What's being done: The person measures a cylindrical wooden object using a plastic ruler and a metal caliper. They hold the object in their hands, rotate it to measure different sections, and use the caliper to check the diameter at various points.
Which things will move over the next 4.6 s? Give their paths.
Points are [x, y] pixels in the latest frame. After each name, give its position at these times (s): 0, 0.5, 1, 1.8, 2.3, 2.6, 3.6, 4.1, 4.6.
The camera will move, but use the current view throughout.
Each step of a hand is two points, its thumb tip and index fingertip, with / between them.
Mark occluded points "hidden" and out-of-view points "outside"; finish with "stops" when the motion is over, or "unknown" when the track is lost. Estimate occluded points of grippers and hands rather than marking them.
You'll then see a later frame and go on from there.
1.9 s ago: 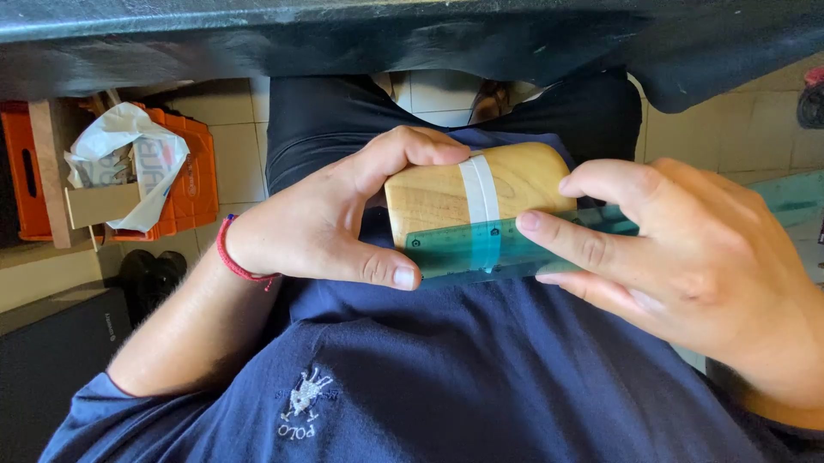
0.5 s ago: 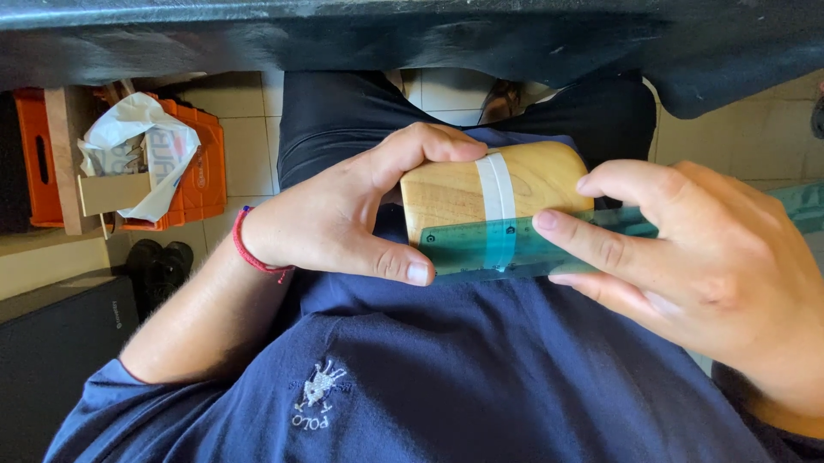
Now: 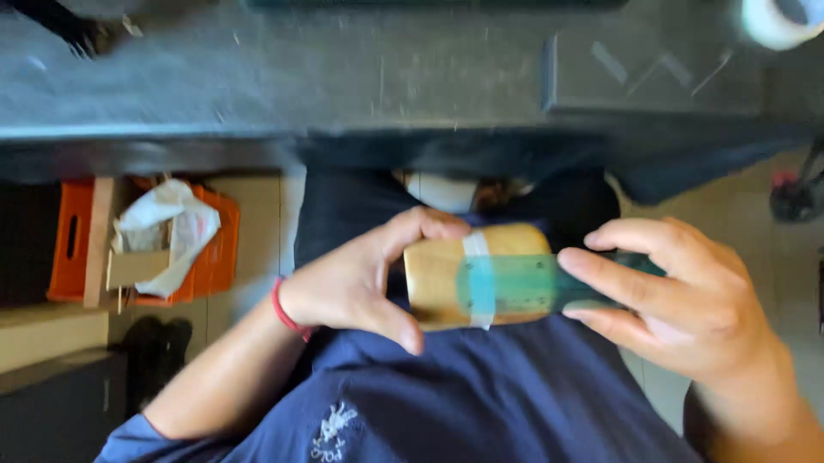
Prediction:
wooden cylinder with white tape band: [479, 275] [319, 140] [142, 20] [135, 8] outside outside outside outside outside
translucent green plastic ruler: [618, 279] [531, 130] [436, 78] [425, 69] stops
left hand: [415, 345]/[463, 236] [309, 202]/[287, 100] [174, 66]/[84, 7] [174, 58]/[83, 1] [169, 33]/outside [153, 33]/outside [128, 42]/outside [125, 41]/outside [128, 43]/outside
right hand: [571, 307]/[573, 259] [486, 147]/[478, 104] [375, 107]/[364, 77] outside outside outside outside outside outside

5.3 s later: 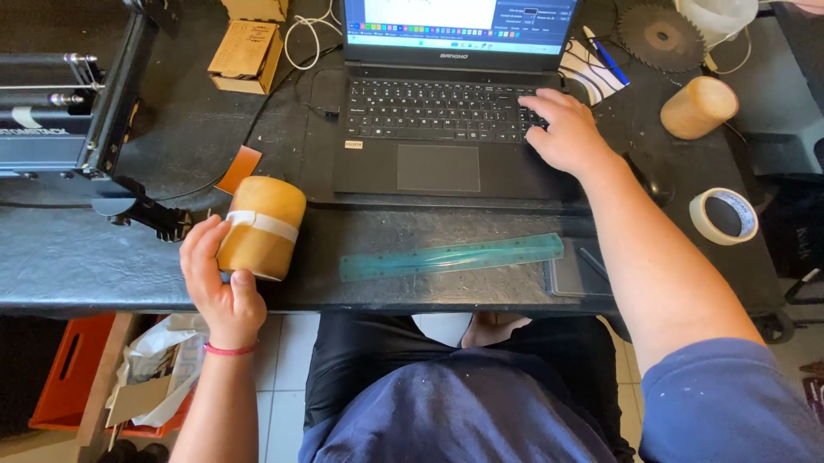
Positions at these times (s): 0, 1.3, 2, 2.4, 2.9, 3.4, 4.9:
right hand: [536, 128]/[521, 99] [641, 198]/[649, 163] [632, 178]/[640, 155] [556, 162]/[559, 128] [515, 140]/[522, 110] [611, 166]/[626, 137] [628, 179]/[633, 154]

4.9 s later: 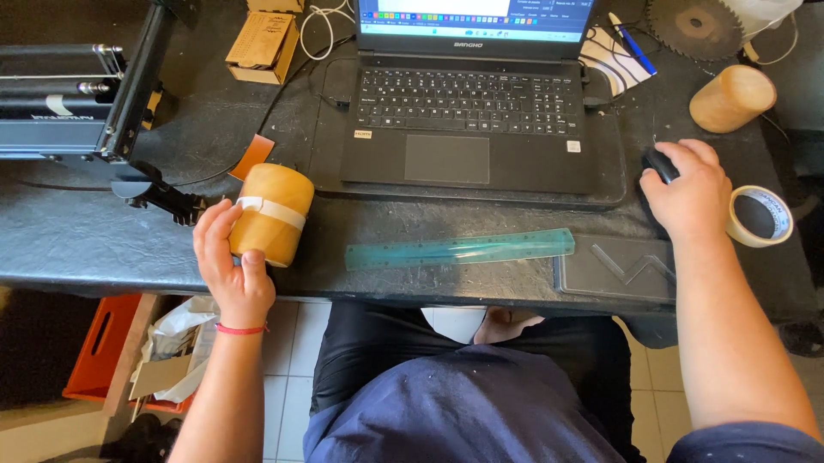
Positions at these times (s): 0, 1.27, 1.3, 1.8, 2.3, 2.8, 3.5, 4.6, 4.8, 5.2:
right hand: [651, 173]/[658, 147] [653, 168]/[660, 144] [653, 168]/[660, 144] [653, 166]/[659, 145] [652, 167]/[674, 141] [650, 165]/[675, 141] [649, 166]/[679, 147] [650, 166]/[663, 149] stops

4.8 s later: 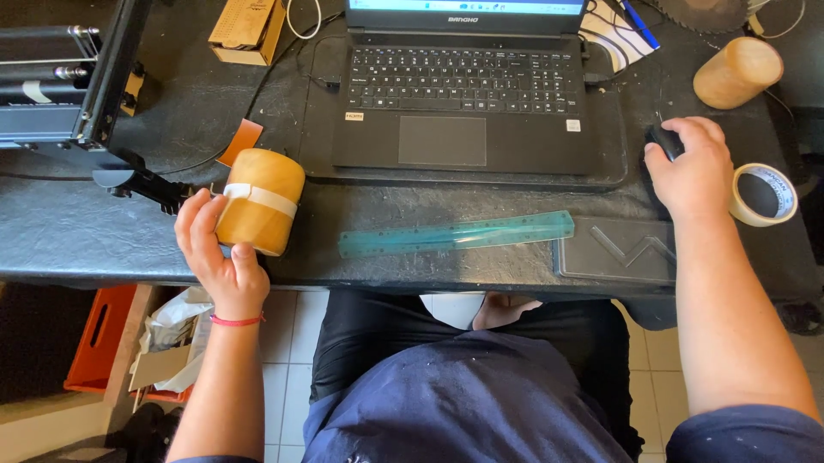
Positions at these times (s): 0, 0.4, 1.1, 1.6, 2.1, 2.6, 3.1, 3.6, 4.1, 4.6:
left hand: [237, 248]/[221, 200] [237, 249]/[220, 201] [238, 247]/[223, 200] [239, 248]/[222, 200] [239, 248]/[224, 200] [238, 247]/[224, 201] [238, 247]/[224, 201] [238, 250]/[224, 200] [243, 244]/[229, 199] [256, 233]/[224, 197]
right hand: [654, 146]/[666, 127] [653, 148]/[666, 128] [652, 147]/[664, 129] [652, 146]/[665, 128] [654, 146]/[665, 126] [653, 146]/[666, 127] [657, 146]/[672, 121] [658, 145]/[670, 125] [660, 148]/[679, 119] [704, 117]/[733, 87]

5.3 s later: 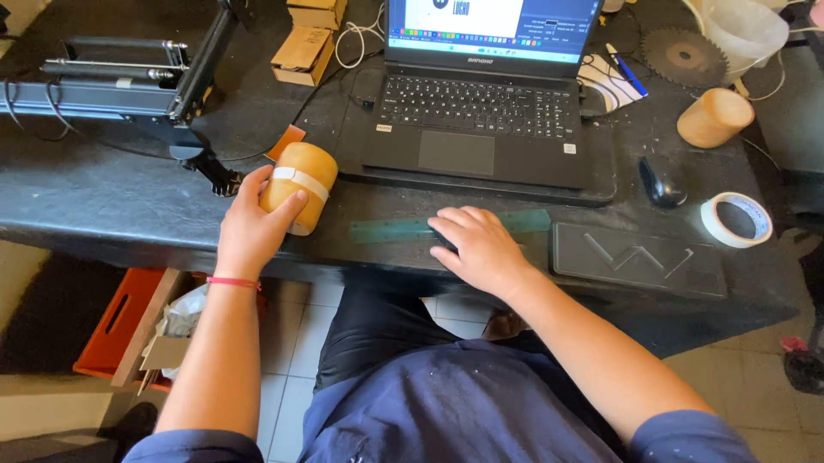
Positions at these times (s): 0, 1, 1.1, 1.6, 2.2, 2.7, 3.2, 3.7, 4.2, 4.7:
wooden cylinder with white tape band: [299, 186] [298, 188] [299, 189] [301, 183] [301, 186] [306, 186] [304, 196] [325, 238] [420, 382] [422, 386]
translucent green plastic ruler: [451, 226] [448, 234] [448, 234] [448, 234] [455, 234] [456, 236] [458, 254] [478, 328] [591, 400] [564, 405]
left hand: [305, 193]/[268, 170] [299, 216]/[241, 179] [301, 221]/[244, 183] [316, 212]/[263, 173] [265, 192]/[270, 174] [324, 219]/[279, 180] [306, 219]/[278, 180] [328, 270]/[321, 192] [415, 432]/[451, 326] [427, 449]/[451, 333]
right hand: [436, 252]/[432, 223] [497, 231]/[497, 209] [554, 196]/[557, 173] [494, 253]/[490, 230] [442, 280]/[441, 241] [440, 281]/[440, 241] [440, 279]/[442, 249] [471, 302]/[452, 291] [558, 448]/[547, 357] [527, 448]/[514, 367]

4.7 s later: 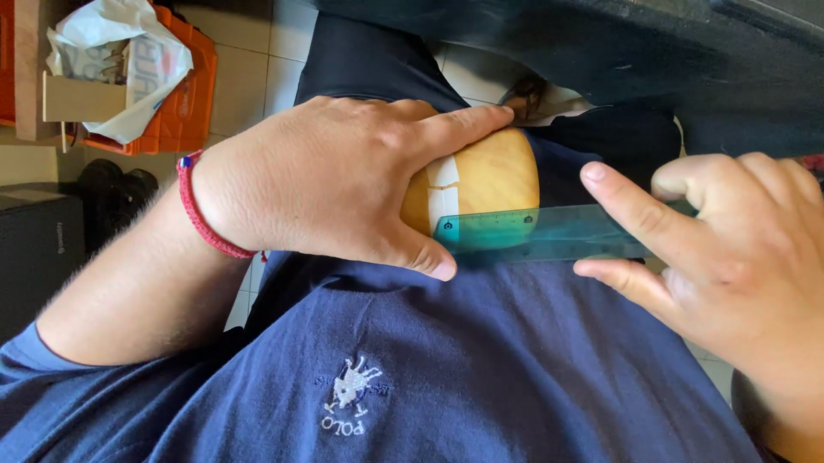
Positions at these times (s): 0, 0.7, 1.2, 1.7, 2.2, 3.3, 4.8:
wooden cylinder with white tape band: [451, 190] [453, 192] [456, 189] [455, 189] [439, 197] [437, 204] [442, 206]
translucent green plastic ruler: [650, 229] [658, 230] [658, 225] [660, 226] [589, 229] [587, 230] [584, 234]
left hand: [452, 277]/[509, 106] [444, 280]/[507, 107] [446, 279]/[507, 110] [447, 280]/[508, 107] [427, 190]/[490, 115] [426, 202]/[489, 120] [439, 200]/[494, 122]
right hand: [574, 272]/[594, 170] [575, 277]/[588, 173] [579, 277]/[586, 175] [576, 275]/[588, 174] [521, 272]/[505, 210] [515, 275]/[486, 212] [516, 275]/[483, 217]

